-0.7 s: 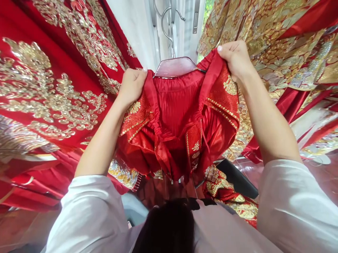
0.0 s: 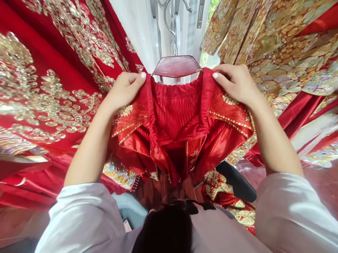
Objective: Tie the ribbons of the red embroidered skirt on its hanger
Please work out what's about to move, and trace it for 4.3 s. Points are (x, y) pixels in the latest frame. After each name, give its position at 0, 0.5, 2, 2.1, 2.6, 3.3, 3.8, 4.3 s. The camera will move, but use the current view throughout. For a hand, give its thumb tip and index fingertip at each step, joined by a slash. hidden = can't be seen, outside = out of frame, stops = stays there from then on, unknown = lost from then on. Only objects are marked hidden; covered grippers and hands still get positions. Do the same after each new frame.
red pleated embroidered skirt: (180, 130) (179, 129) (181, 124) (180, 125) (180, 125) (182, 123) (181, 123) (180, 121)
left hand: (150, 75)/(133, 89) (143, 86)/(140, 85) (174, 154)/(168, 151) (173, 154)/(170, 155) (178, 153)/(179, 153) (178, 162)/(179, 160) (177, 169)/(179, 167) (178, 169)/(180, 167)
right hand: (210, 77)/(210, 84) (225, 82)/(222, 88) (200, 148)/(202, 145) (202, 149)/(204, 146) (200, 148)/(202, 147) (196, 158)/(201, 155) (181, 167)/(181, 172) (181, 166)/(180, 171)

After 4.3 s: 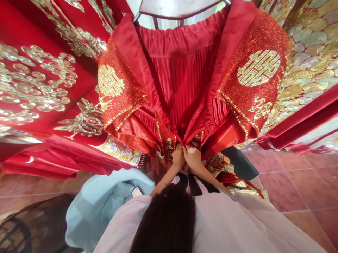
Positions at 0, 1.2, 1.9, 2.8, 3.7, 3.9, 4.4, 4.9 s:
red pleated embroidered skirt: (185, 98) (186, 100) (188, 105) (183, 104) stops
left hand: (181, 150)/(183, 148) (183, 137)/(184, 139) (183, 140)/(183, 142) (172, 132)/(177, 130) (179, 141)/(184, 144) (172, 136)/(178, 136) (181, 129)/(175, 130) (156, 133)/(147, 134)
right hand: (184, 148)/(184, 152) (180, 132)/(179, 136) (177, 125)/(174, 124) (177, 143)/(176, 148) (180, 137)/(178, 141) (182, 140)/(180, 143) (181, 142)/(181, 147) (177, 143)/(176, 143)

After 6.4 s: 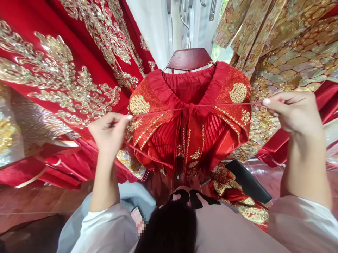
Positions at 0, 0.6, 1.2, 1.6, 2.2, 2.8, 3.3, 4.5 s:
left hand: (131, 115)/(128, 121) (122, 94)/(121, 103) (181, 114)/(179, 115) (186, 107)/(185, 106) (160, 91)/(160, 93) (186, 93)/(184, 96) (181, 96)/(182, 97) (172, 91)/(166, 100)
right hand: (261, 104)/(263, 108) (242, 99)/(243, 104) (197, 108)/(193, 108) (197, 101)/(201, 103) (205, 107)/(204, 107) (191, 94)/(179, 85) (189, 93)/(188, 97) (216, 87)/(218, 90)

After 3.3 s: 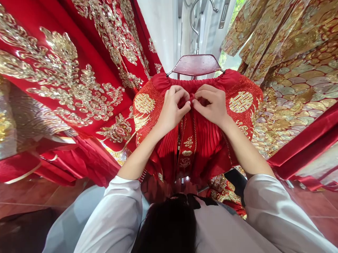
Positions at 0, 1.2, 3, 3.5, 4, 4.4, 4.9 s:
red pleated embroidered skirt: (191, 130) (191, 127) (191, 121) (186, 115) stops
red and gold embroidered jacket: (224, 195) (224, 195) (224, 195) (224, 195) (250, 221) (251, 206) (215, 191)
left hand: (185, 102)/(187, 103) (176, 96)/(170, 105) (145, 72)/(148, 93) unknown
right hand: (195, 99)/(193, 102) (223, 95)/(224, 99) unknown

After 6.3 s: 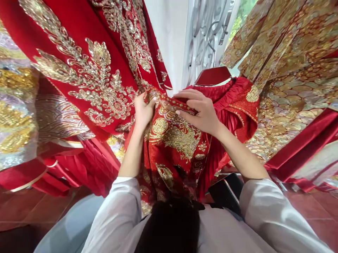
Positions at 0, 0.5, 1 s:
red and gold embroidered jacket: (174, 144) (181, 138) (185, 142)
left hand: (156, 98)/(155, 99) (189, 87)/(189, 86) (195, 89)/(187, 95)
right hand: (178, 111)/(186, 116) (195, 109)/(206, 117) (187, 111)/(198, 117)

